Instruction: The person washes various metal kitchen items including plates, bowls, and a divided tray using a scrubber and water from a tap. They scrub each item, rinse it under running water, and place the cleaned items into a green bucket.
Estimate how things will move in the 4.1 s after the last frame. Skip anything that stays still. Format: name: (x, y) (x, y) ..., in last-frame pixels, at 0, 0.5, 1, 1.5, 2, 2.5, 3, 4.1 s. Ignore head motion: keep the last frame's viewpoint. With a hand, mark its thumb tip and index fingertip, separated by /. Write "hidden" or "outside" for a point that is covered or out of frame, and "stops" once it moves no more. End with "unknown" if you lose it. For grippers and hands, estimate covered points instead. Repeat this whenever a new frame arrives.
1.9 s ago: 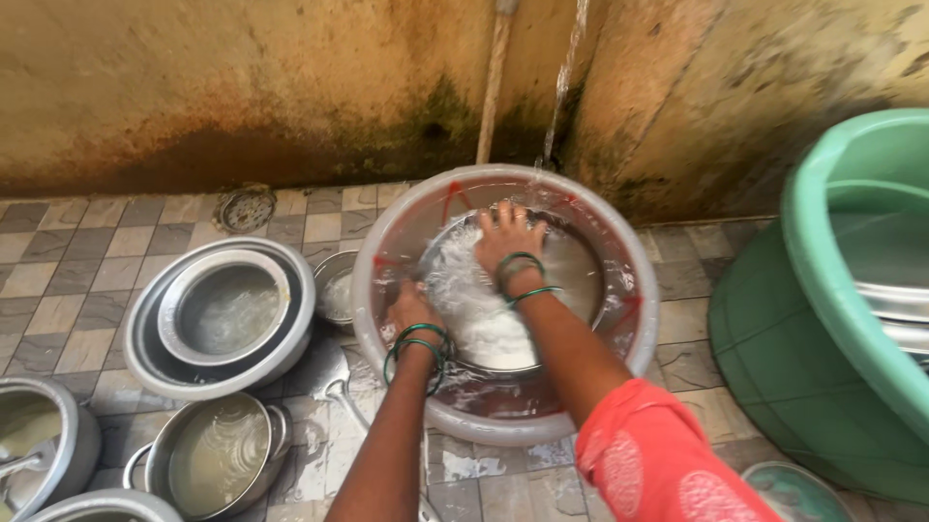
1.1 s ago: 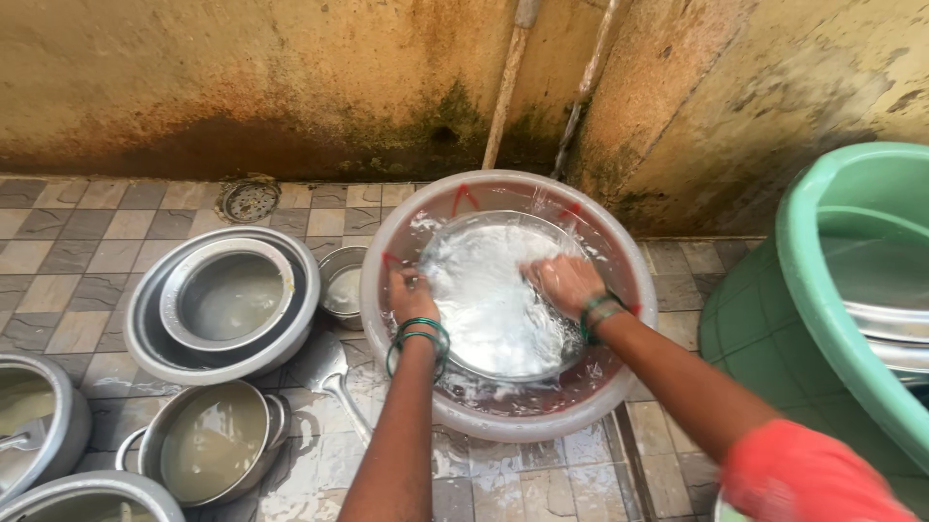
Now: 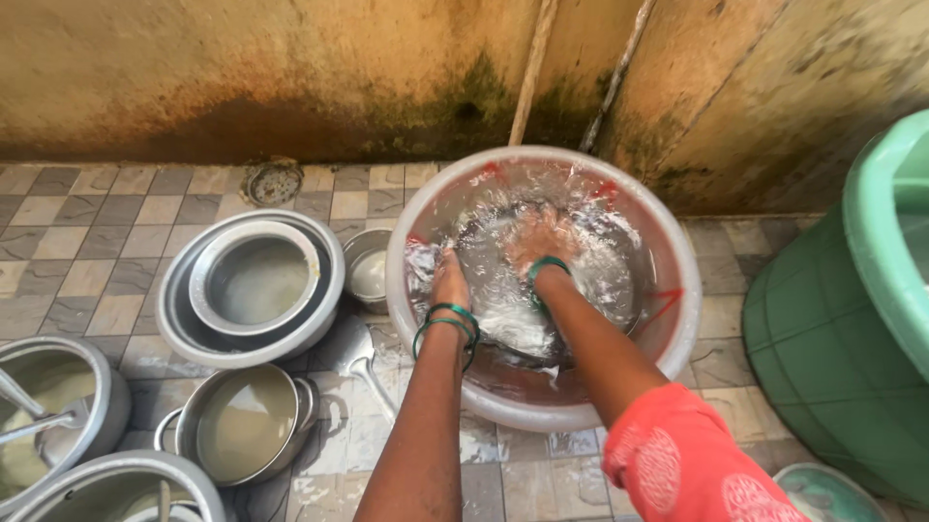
round steel plate: (540, 284) (529, 266) (516, 276) (521, 272) (538, 275) (534, 293) (556, 270) (533, 281)
left hand: (444, 250)/(458, 262) (438, 245)/(442, 229) (428, 249)/(431, 243) (433, 256)/(431, 251) (429, 243)/(440, 259) (449, 277)/(437, 264) (463, 250)/(456, 267) (431, 251)/(435, 269)
right hand: (499, 250)/(516, 218) (503, 344)/(502, 321) (478, 345)/(496, 343) (546, 322)/(554, 316) (493, 261)/(506, 242) (551, 338)/(548, 332) (482, 259)/(489, 228) (486, 273)/(481, 245)

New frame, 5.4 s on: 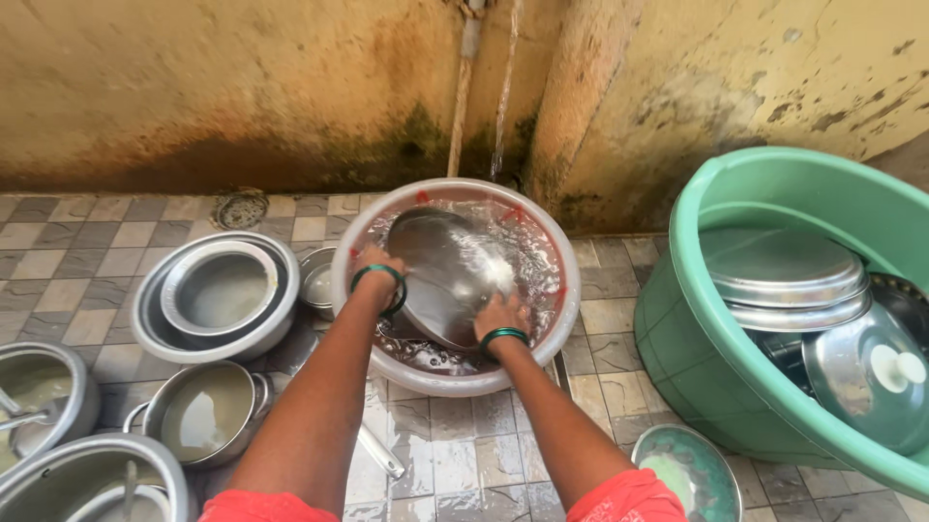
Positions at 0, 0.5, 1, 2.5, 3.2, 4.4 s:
round steel plate: (450, 276) (433, 250) (458, 284) (387, 287) (363, 194) (423, 168)
left hand: (401, 264)/(388, 256) (382, 243)/(379, 223) (381, 292)/(372, 274) (313, 226)/(330, 207) (304, 176)/(319, 152) (362, 192)/(356, 148)
right hand: (484, 313)/(496, 294) (515, 291)/(522, 282) (527, 291)/(542, 280) (447, 230)/(423, 225) (418, 136)/(390, 143) (470, 147)/(434, 132)

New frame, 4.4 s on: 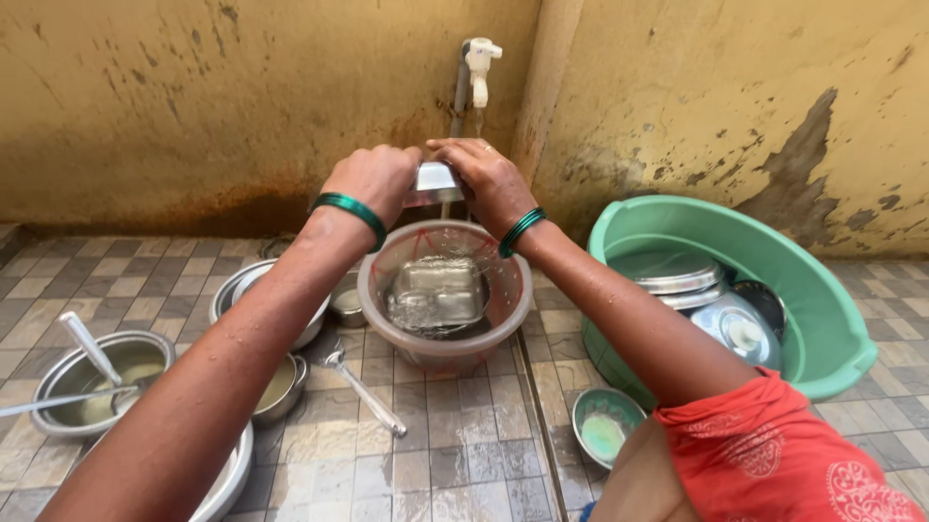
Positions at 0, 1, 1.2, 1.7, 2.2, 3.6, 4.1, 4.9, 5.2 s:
round steel plate: (433, 186) (438, 202) (433, 248) (502, 236) (732, 249) (668, 288) stops
divided steel tray: (436, 293) (436, 293) (436, 293) (436, 293) (436, 293) (422, 315) (435, 344) (447, 386) (416, 373)
left hand: (403, 200)/(401, 181) (410, 217)/(401, 203) (397, 241)/(402, 229) (463, 236)/(463, 224) (610, 233)/(607, 204) (389, 266)/(385, 271) (368, 314)/(379, 321) (345, 360)/(362, 357) (332, 354)/(347, 348)
right hand: (453, 179)/(437, 172) (452, 201)/(438, 191) (453, 222)/(435, 215) (517, 221)/(502, 214) (745, 251)/(733, 241) (477, 319)/(469, 331) (427, 398)/(403, 382) (388, 404)/(380, 367) (396, 505)/(385, 449)

